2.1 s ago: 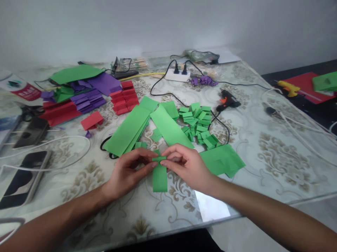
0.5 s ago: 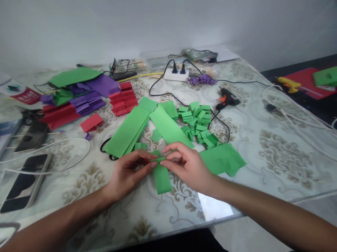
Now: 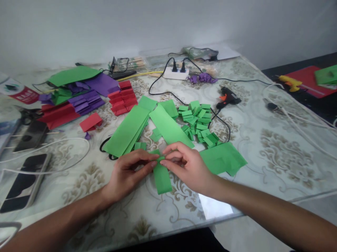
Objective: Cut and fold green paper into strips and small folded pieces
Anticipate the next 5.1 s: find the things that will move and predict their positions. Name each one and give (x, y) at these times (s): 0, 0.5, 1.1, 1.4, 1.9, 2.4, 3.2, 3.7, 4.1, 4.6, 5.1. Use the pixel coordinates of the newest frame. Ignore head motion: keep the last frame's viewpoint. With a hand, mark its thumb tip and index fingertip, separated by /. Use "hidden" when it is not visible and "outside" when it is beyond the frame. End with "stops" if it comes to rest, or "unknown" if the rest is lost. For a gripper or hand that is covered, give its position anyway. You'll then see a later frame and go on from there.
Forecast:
folded green paper strip: (163, 177) (164, 177) (169, 175) (169, 177) (166, 175) (156, 162) (153, 155) (154, 153) (153, 154) (154, 155) (153, 148)
left hand: (156, 163)/(158, 159) (156, 164)/(160, 159) (158, 167)/(156, 163) (157, 165)/(155, 169) (157, 164)/(157, 169) (142, 154)/(142, 159) (136, 147)/(136, 151) (136, 146)/(136, 151) (138, 146)/(137, 152) (138, 145)/(137, 151) (139, 141)/(138, 146)
right hand: (161, 162)/(164, 155) (161, 163)/(164, 155) (161, 163)/(159, 160) (160, 165)/(159, 161) (160, 166)/(159, 166) (160, 166)/(170, 164) (165, 155)/(173, 148) (166, 150)/(169, 145) (163, 153)/(165, 155) (164, 153)/(168, 150) (165, 153)/(169, 151)

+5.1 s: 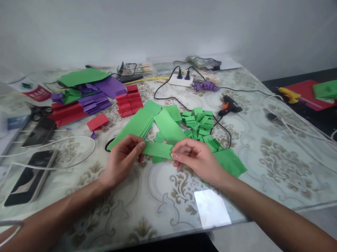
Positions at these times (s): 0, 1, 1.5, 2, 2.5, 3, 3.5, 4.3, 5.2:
folded green paper strip: (158, 150) (161, 152) (157, 179) (167, 185) (167, 188) (162, 193) (163, 195) (166, 189) (165, 188)
left hand: (145, 143)/(143, 148) (146, 147)/(144, 152) (160, 166)/(158, 169) (161, 167)/(156, 176) (161, 170)/(156, 180) (161, 173)/(154, 184) (161, 174)/(158, 179) (156, 166)/(154, 170) (157, 166)/(154, 170)
right hand: (170, 155)/(173, 153) (168, 153)/(181, 158) (161, 171)/(177, 172) (160, 171)/(170, 174) (162, 169)/(167, 173) (167, 174)/(170, 174) (162, 176)/(166, 177) (164, 170)/(169, 171) (166, 168)/(168, 170)

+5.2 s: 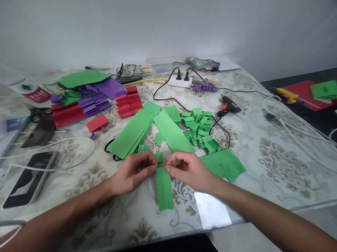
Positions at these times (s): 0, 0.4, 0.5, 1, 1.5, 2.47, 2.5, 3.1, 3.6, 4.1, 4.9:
folded green paper strip: (164, 188) (164, 188) (164, 189) (160, 191) (159, 192) (161, 175) (161, 171) (161, 162) (162, 161) (161, 162) (167, 178)
left hand: (156, 167)/(154, 171) (158, 168)/(155, 174) (159, 169)/(156, 175) (156, 170)/(153, 176) (156, 170)/(153, 176) (154, 163)/(156, 169) (154, 163)/(157, 167) (156, 165)/(155, 162) (158, 166)/(159, 161) (157, 165)/(158, 163) (157, 165)/(158, 167)
right hand: (165, 169)/(168, 170) (163, 169)/(166, 169) (163, 171)/(165, 172) (168, 173)/(169, 173) (167, 173)/(170, 174) (162, 169)/(165, 169) (161, 168)/(167, 169) (165, 164)/(169, 162) (164, 165)/(163, 158) (165, 165)/(164, 160) (161, 169)/(163, 170)

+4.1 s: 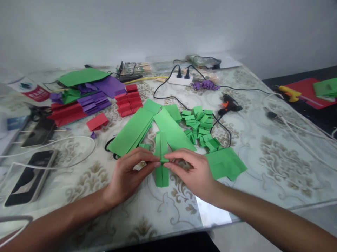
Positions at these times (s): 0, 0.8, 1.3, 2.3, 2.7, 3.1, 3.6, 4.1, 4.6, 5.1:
folded green paper strip: (162, 161) (167, 177) (162, 160) (163, 158) (162, 157) (163, 169) (169, 185) (169, 185) (169, 182) (172, 179)
left hand: (158, 164)/(159, 162) (157, 164)/(158, 165) (153, 152)/(150, 155) (152, 151)/(149, 155) (149, 148)/(150, 155) (156, 155)/(154, 163) (161, 165)/(157, 174) (159, 165)/(155, 173) (144, 171)/(138, 178) (149, 168)/(149, 174)
right hand: (165, 164)/(164, 159) (162, 168)/(163, 169) (163, 159)/(162, 165) (166, 155)/(164, 157) (166, 154)/(164, 157) (160, 167)/(169, 177) (156, 174)/(166, 180) (156, 173)/(165, 179) (158, 170)/(168, 177) (163, 162)/(170, 171)

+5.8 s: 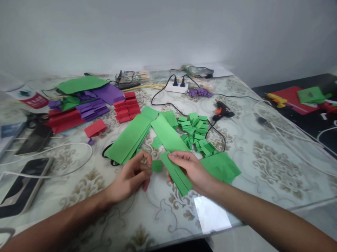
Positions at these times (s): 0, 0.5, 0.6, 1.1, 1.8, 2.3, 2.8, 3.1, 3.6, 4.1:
folded green paper strip: (176, 173) (176, 173) (176, 173) (174, 175) (163, 187) (156, 188) (164, 173) (164, 171) stops
left hand: (152, 172)/(150, 169) (153, 173)/(151, 182) (151, 172)/(150, 182) (154, 170)/(150, 172) (156, 167)/(152, 176) stops
right hand: (168, 154)/(168, 164) (167, 154)/(168, 165) (167, 154)/(168, 165) (165, 156)/(167, 166) (157, 171)/(169, 177) (159, 168)/(163, 175) (161, 162)/(171, 164) (161, 161)/(173, 164) (165, 161)/(166, 155) (168, 159)/(163, 149)

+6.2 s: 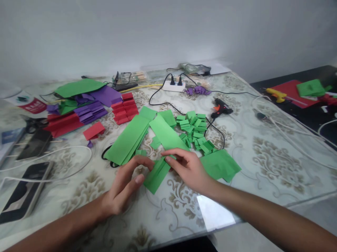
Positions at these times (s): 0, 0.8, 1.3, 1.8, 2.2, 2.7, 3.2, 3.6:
folded green paper strip: (157, 174) (162, 198) (165, 201) (163, 203) (166, 205) (166, 205) (168, 206) (169, 207)
right hand: (165, 158)/(160, 155) (158, 173)/(155, 168) (161, 183)/(154, 181) (161, 179)/(161, 175) (158, 179)/(159, 178) (160, 179)/(159, 178) (159, 181)/(160, 175) (160, 182)/(156, 177)

